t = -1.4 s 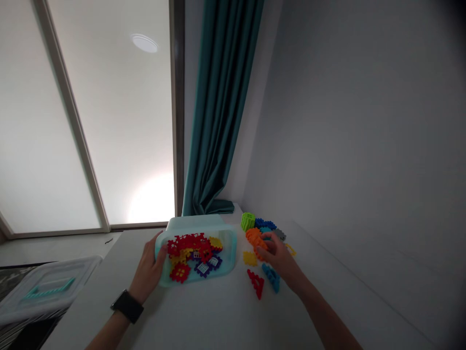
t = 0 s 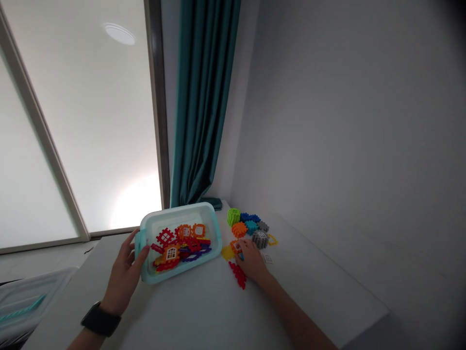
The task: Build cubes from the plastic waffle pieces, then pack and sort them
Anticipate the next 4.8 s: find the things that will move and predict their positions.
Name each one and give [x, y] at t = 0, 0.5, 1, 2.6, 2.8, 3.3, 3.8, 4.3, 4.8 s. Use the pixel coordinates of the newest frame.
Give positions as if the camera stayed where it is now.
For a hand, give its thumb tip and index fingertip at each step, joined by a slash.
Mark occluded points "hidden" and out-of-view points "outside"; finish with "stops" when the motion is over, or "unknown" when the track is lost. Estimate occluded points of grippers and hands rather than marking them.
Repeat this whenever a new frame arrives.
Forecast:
yellow waffle piece: [227, 253] [227, 253] [227, 253] [227, 253] [227, 253] [225, 251] [223, 250] [222, 249] [229, 230]
left hand: [150, 245]/[140, 230] [149, 246]/[139, 231] [148, 246]/[138, 232] [147, 246]/[138, 231] [146, 248]/[138, 230] [155, 258]/[159, 246] [168, 268]/[177, 264] stops
right hand: [239, 255]/[237, 251] [240, 245]/[244, 247] [192, 219]/[194, 216] unknown

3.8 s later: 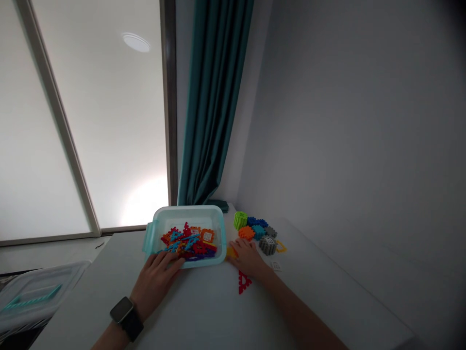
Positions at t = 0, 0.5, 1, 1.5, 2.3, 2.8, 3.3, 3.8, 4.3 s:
stack of green waffle pieces: [240, 220] [240, 220] [240, 220] [240, 220] [240, 220] [240, 219] [237, 221] [240, 223] [195, 219]
red triangle piece: [243, 282] [243, 282] [243, 282] [243, 282] [239, 264] [210, 248] [210, 248] [210, 248] hidden
yellow waffle piece: [231, 253] [230, 251] [239, 232] hidden hidden hidden hidden hidden hidden
right hand: [229, 256]/[230, 246] [227, 255]/[232, 251] [244, 225]/[241, 222] [223, 221]/[216, 217] [239, 267]/[237, 263] [243, 219]/[242, 210] [232, 220]/[233, 215] [234, 223]/[233, 221] [188, 217]/[188, 215]

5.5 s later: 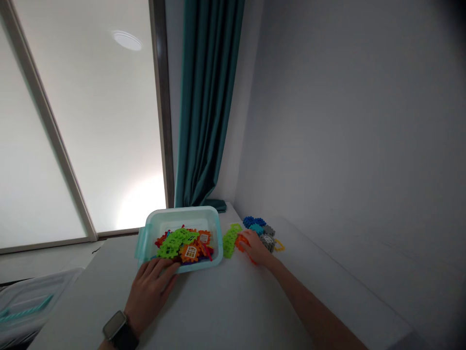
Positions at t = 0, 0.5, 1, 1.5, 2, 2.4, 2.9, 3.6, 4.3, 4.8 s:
stack of solid orange waffle pieces: [242, 242] [179, 244] [197, 234] [205, 236] stops
stack of grey window pieces: [268, 242] [268, 242] [268, 242] [268, 242] [268, 242] [265, 241] [235, 240] [173, 236] stops
right hand: [240, 239]/[236, 235] [176, 245]/[170, 235] [191, 239]/[180, 237] [178, 238]/[173, 233] [240, 237]/[231, 234] [262, 246]/[265, 243] [230, 249]/[236, 242] [180, 236]/[175, 226] [257, 233]/[258, 229] [254, 236]/[257, 235]

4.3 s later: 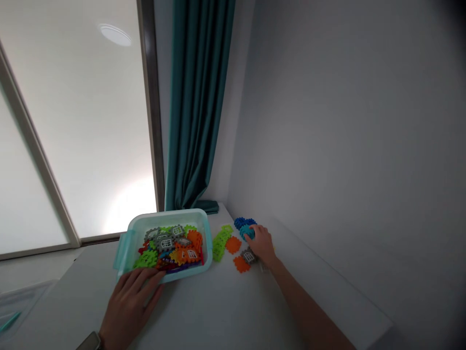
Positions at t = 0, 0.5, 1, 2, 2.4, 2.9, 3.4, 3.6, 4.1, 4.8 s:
mint plastic bin: [167, 245] [167, 245] [167, 245] [167, 245] [167, 245] [167, 245] [167, 245] [167, 245] [167, 245] [156, 240]
stack of teal waffle pieces: [247, 231] [246, 236] [178, 238] [177, 237] [177, 237] [177, 237] [177, 237] [177, 237] hidden hidden
handful of green waffle pieces: [221, 242] [221, 242] [221, 242] [221, 242] [220, 243] [216, 255] [228, 225] [219, 218] [151, 239] [153, 236]
left hand: [159, 285]/[166, 277] [159, 284]/[165, 277] [158, 284]/[165, 277] [158, 285]/[165, 277] [157, 282]/[165, 275] [156, 281]/[163, 275] [156, 281]/[163, 275] [155, 281]/[163, 275] [155, 280]/[162, 274] [147, 274]/[152, 268]
right hand: [248, 234]/[249, 231] [244, 238]/[247, 236] [180, 249]/[179, 240] [240, 251]/[236, 246] [215, 246]/[220, 230] [215, 257]/[214, 244] [230, 221]/[232, 217] [225, 211]/[227, 208] [170, 225]/[162, 227] [206, 275]/[203, 269]

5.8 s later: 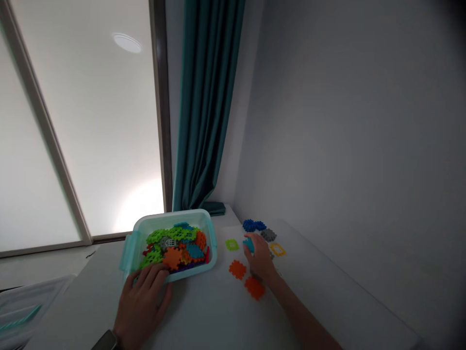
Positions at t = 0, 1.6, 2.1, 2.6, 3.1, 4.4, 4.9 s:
bunch of dark blue waffle pieces: [253, 226] [241, 234] [186, 219] [165, 241] stops
grey window piece: [256, 276] [256, 276] hidden hidden hidden [259, 260] [189, 233]
right hand: [245, 245]/[242, 237] [243, 218]/[235, 221] [185, 218]/[185, 210] [205, 233]/[196, 224] [245, 273]/[244, 260] [258, 242]/[256, 249] [194, 217]/[195, 210]

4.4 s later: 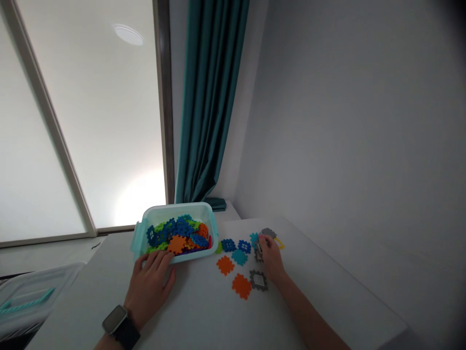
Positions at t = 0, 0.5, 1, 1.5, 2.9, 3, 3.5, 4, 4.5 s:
solid orange waffle piece: [242, 286] [242, 286] [242, 286] [242, 286] [234, 255] [235, 255] [247, 240] [200, 205] [163, 228]
grey window piece: [259, 251] [194, 224] [197, 228] [197, 228] [197, 228] [197, 228] hidden hidden hidden
small bunch of blue and teal pieces: [238, 250] [238, 250] [238, 250] [238, 250] [238, 250] [238, 250] [238, 250] [230, 248] [226, 247]
right hand: [259, 235]/[256, 242] [198, 209]/[199, 203] [252, 259]/[251, 250] [238, 297]/[236, 273] [233, 262]/[234, 248] [233, 262]/[235, 250] [242, 242]/[250, 238] [207, 204]/[208, 206] [229, 242]/[225, 238]

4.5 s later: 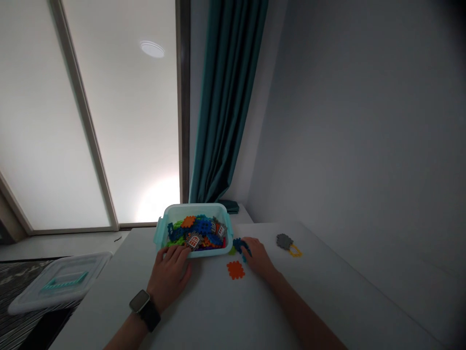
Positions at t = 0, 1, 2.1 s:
small bunch of blue and teal pieces: [242, 247] [259, 240] [198, 224]
right hand: [244, 244]/[239, 239] [260, 226]/[256, 236] [243, 235]/[242, 237]

